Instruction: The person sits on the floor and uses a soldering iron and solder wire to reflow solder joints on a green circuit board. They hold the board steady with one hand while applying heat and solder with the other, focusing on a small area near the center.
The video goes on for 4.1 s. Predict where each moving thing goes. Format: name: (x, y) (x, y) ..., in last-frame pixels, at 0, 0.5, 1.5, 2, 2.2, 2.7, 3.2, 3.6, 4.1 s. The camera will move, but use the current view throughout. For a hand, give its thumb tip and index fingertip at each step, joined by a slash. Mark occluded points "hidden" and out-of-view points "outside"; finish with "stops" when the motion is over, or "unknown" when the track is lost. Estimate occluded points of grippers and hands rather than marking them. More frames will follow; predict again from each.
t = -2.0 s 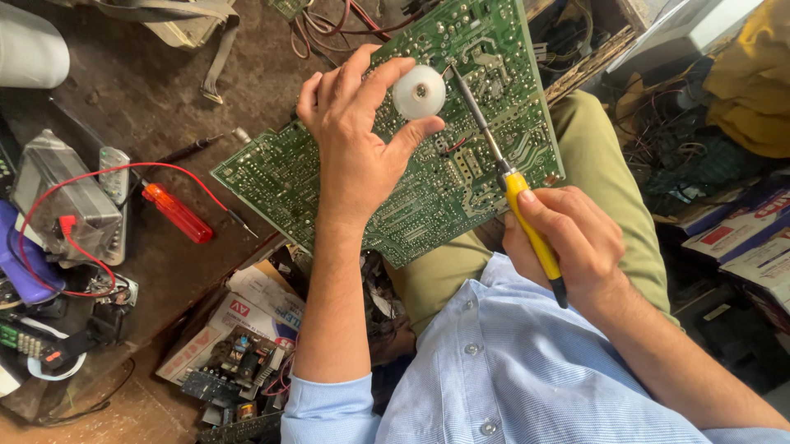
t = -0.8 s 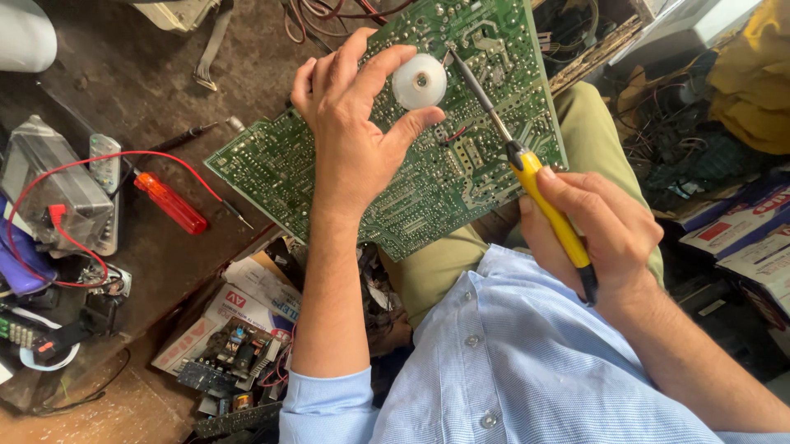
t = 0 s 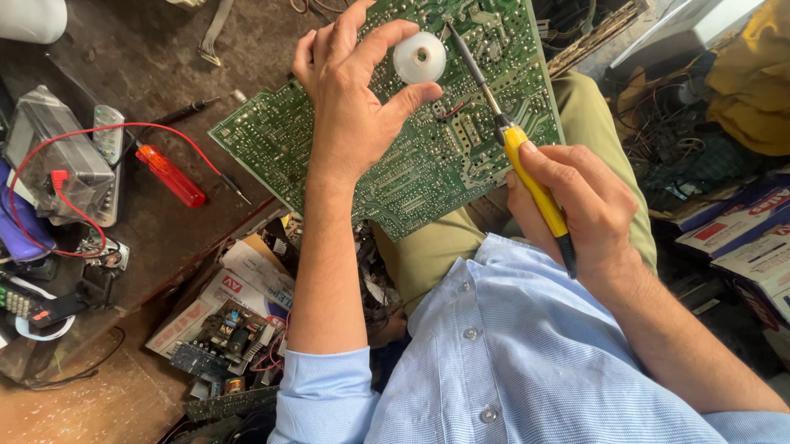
yellow soldering iron: (516, 146) (518, 150) (531, 143) (532, 138) (552, 123) (559, 113) (556, 113) (568, 105) (568, 94)
right hand: (516, 175)/(520, 149) (520, 180)/(524, 155) (540, 170)/(552, 147) (543, 162)/(554, 139) (563, 140)/(569, 118) (565, 124)/(571, 98) (565, 122)/(571, 96) (575, 115)/(581, 97) (572, 103)/(576, 73)

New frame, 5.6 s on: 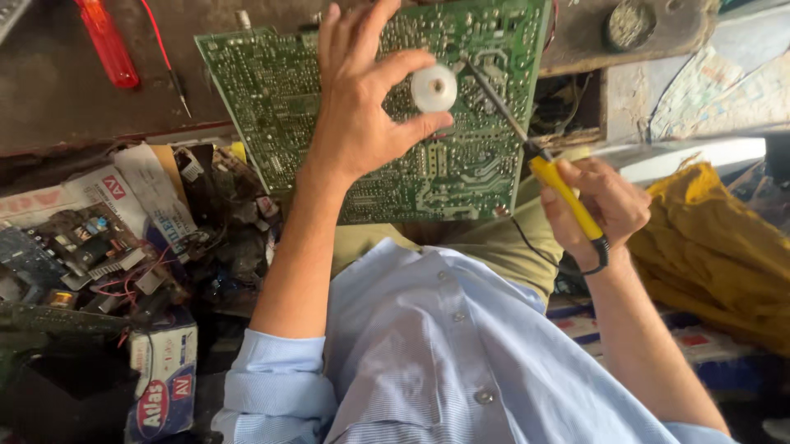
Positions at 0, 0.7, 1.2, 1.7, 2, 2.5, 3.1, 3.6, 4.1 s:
yellow soldering iron: (544, 169) (564, 164) (575, 154) (603, 201) (626, 224) (640, 207) (641, 208) (561, 213) (544, 183)
white solder wire spool: (433, 88) (449, 92) (452, 92) (437, 98) (280, 193) (82, 312) (127, 209) (418, 82) (434, 78)
left hand: (446, 123)/(426, 67) (459, 126)/(444, 74) (459, 130)/(444, 77) (446, 127)/(431, 78) (59, 391)/(90, 339) (43, 308)/(86, 296) (128, 209)/(120, 192) (429, 80)/(417, 68) (445, 78)/(428, 75)
right hand: (551, 181)/(565, 166) (576, 180)/(590, 161) (586, 163)/(587, 155) (614, 226)/(621, 201) (640, 245)/(645, 224) (658, 233)/(657, 211) (652, 238)/(667, 215) (564, 228)/(579, 219) (547, 202)/(564, 187)

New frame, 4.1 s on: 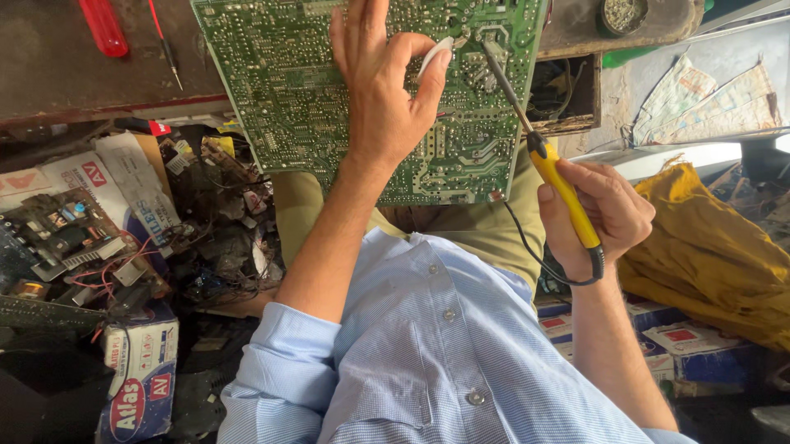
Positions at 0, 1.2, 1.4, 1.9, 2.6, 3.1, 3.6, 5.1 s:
yellow soldering iron: (546, 160) (541, 147) (559, 131) (602, 104) (601, 96) (590, 100) (581, 108) (610, 205)
white solder wire spool: (436, 53) (437, 53) (437, 54) (440, 54) (446, 64) (448, 69) (448, 69) hidden
left hand: (447, 53)/(430, 50) (446, 49)/(430, 52) (442, 63)/(423, 64) (450, 56)/(430, 60) (460, 60)/(441, 56) (458, 67)/(440, 60) (462, 65)/(445, 59) (207, 190)/(213, 184)
right hand: (548, 179)/(566, 164) (547, 172)/(550, 160) (571, 152)/(572, 144) (623, 126)/(631, 99) (624, 136)/(626, 98) (595, 132)/(609, 108) (587, 144)/(600, 106) (627, 224)/(648, 211)

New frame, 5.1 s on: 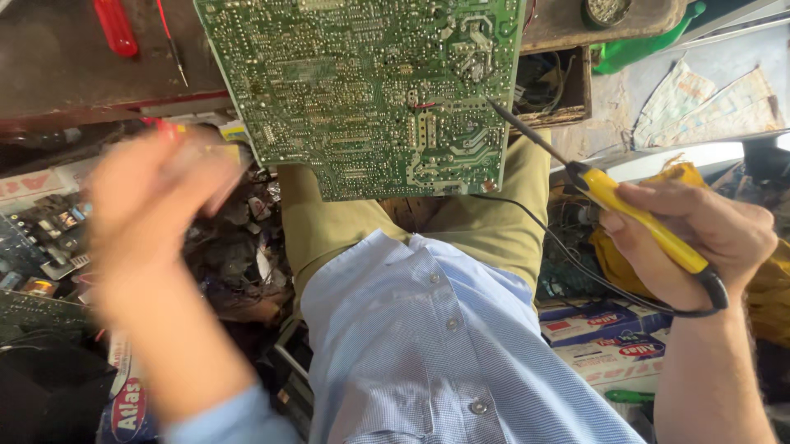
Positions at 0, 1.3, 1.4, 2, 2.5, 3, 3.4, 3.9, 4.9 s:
yellow soldering iron: (599, 186) (654, 89) (647, 86) (647, 99) (602, 157) (545, 163) (530, 154) stops
white solder wire spool: hidden outside outside outside (395, 42) (431, 54) stops
left hand: (203, 172)/(209, 170) outside outside outside (402, 35)/(388, 27) (434, 54)/(408, 64) (437, 49)/(412, 61) stops
right hand: (616, 204)/(636, 190) (662, 105)/(669, 101) (651, 107)/(659, 100) (656, 118)/(662, 114) (607, 186)/(623, 168) (545, 186)/(567, 169) (530, 175)/(549, 159) (529, 172)/(547, 155) (533, 164)/(546, 162)

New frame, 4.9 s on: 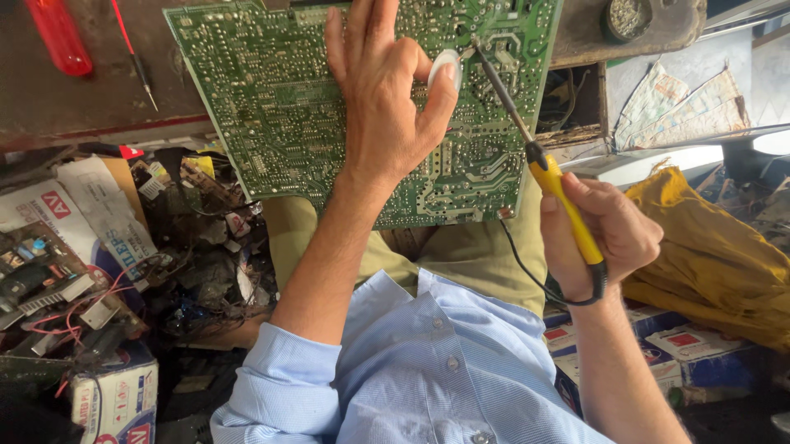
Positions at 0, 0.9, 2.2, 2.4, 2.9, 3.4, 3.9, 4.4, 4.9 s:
yellow soldering iron: (547, 173) (525, 180) (588, 148) (603, 136) (601, 135) (605, 154) (622, 215) (591, 198) (557, 177)
white solder wire spool: (446, 69) (449, 74) (448, 83) (449, 84) (447, 82) (441, 62) (135, 367) (402, 127) (452, 84)
left hand: (450, 67)/(424, 83) (459, 77)/(429, 89) (462, 81)/(427, 87) (462, 83)/(428, 89) (460, 85)/(423, 91) (452, 66)/(417, 76) (139, 356)/(126, 362) (409, 124)/(389, 122) (456, 72)/(434, 87)
right hand: (554, 190)/(568, 187) (527, 197)/(540, 193) (603, 157)/(602, 154) (622, 143)/(619, 145) (623, 148)/(618, 146) (627, 171)/(624, 170) (647, 228)/(646, 218) (591, 222)/(615, 199) (562, 197)/(580, 184)

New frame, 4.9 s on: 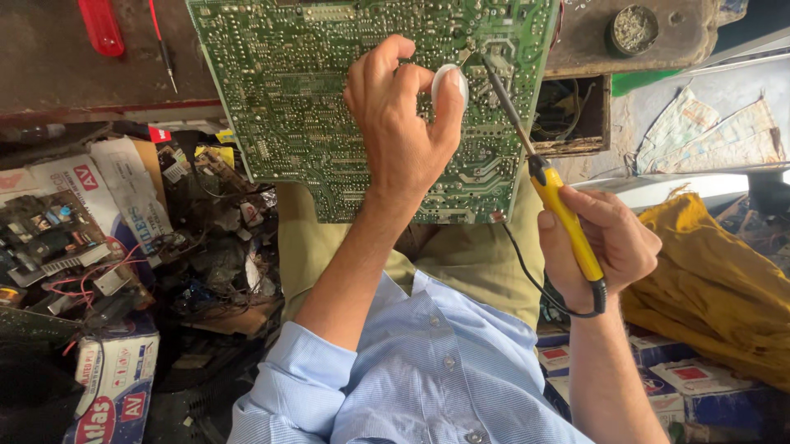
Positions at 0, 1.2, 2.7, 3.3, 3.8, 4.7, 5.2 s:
yellow soldering iron: (548, 185) (591, 144) (580, 162) (556, 193) (539, 173) (561, 158) (584, 139)
white solder wire spool: (449, 86) (454, 89) (454, 84) (449, 87) (452, 89) (443, 65) (440, 47)
left hand: (454, 75)/(432, 89) (460, 80)/(441, 88) (461, 75)/(439, 84) (457, 77)/(434, 89) (459, 80)/(435, 89) (458, 66)/(434, 58) (456, 46)/(431, 37)
right hand: (551, 205)/(570, 193) (606, 150)/(608, 151) (600, 182)/(601, 170) (560, 213)/(581, 197) (544, 192)/(559, 179) (571, 179)/(584, 162) (598, 161)/(609, 142)

